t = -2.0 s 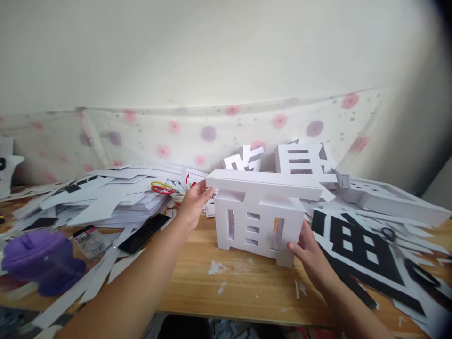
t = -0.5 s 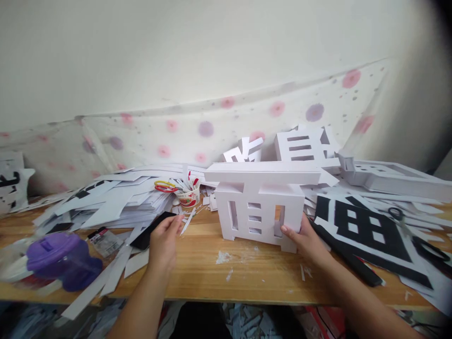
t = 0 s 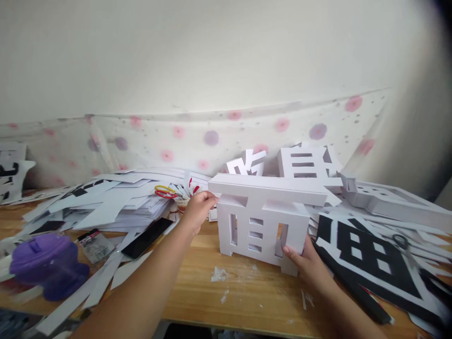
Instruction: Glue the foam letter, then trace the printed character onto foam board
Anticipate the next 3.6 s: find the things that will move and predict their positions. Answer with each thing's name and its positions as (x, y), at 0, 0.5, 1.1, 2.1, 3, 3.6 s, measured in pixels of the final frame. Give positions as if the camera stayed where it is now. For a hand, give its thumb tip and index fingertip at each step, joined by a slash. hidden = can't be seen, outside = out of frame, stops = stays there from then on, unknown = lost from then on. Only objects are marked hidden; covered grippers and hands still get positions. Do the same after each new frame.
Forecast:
white foam letter 面: (261, 222) (263, 223) (263, 221) (277, 208) (282, 197) (267, 202)
left hand: (220, 199)/(217, 202) (218, 194)/(216, 202) (215, 211)/(216, 214) (229, 227)/(236, 225) (226, 229)/(241, 219) (238, 224)/(241, 229)
right hand: (285, 245)/(289, 223) (284, 245)/(289, 223) (282, 246)/(289, 224) (310, 232)/(302, 230) (309, 230)/(296, 227) (291, 230)/(288, 227)

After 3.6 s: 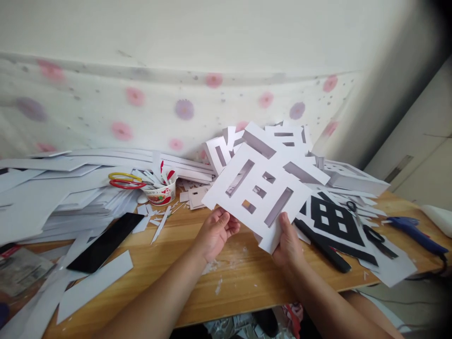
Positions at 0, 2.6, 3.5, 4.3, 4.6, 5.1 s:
white foam letter 面: (261, 186) (27, 158) (117, 152) stops
left hand: (230, 213)/(231, 217) (190, 201)/(196, 207) (213, 211)/(205, 220) (208, 209)/(201, 220) (211, 210)/(204, 220) (210, 211)/(205, 221)
right hand: (280, 211)/(273, 207) (100, 144)/(108, 139) (277, 268)/(277, 268) (285, 265)/(294, 258) (281, 278)/(282, 272) (273, 272)/(272, 272)

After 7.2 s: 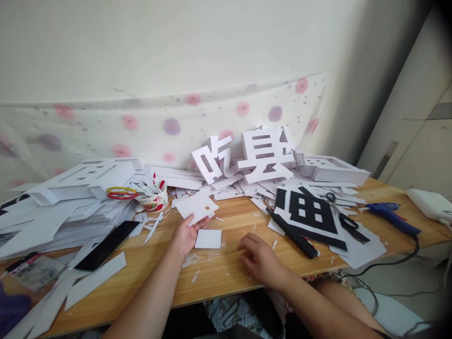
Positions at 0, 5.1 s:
white foam offcut with small holes: (197, 205) (215, 242)
right hand: (244, 258)/(238, 254) (233, 264)/(230, 265)

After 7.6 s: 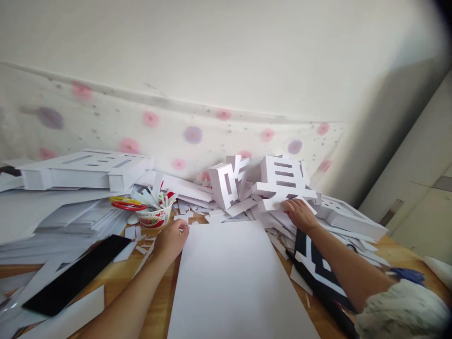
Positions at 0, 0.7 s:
white foam letter 县: (284, 184) (307, 221)
left hand: (185, 227)/(186, 226) (221, 183)/(216, 182)
right hand: (286, 209)/(281, 205) (322, 262)/(309, 257)

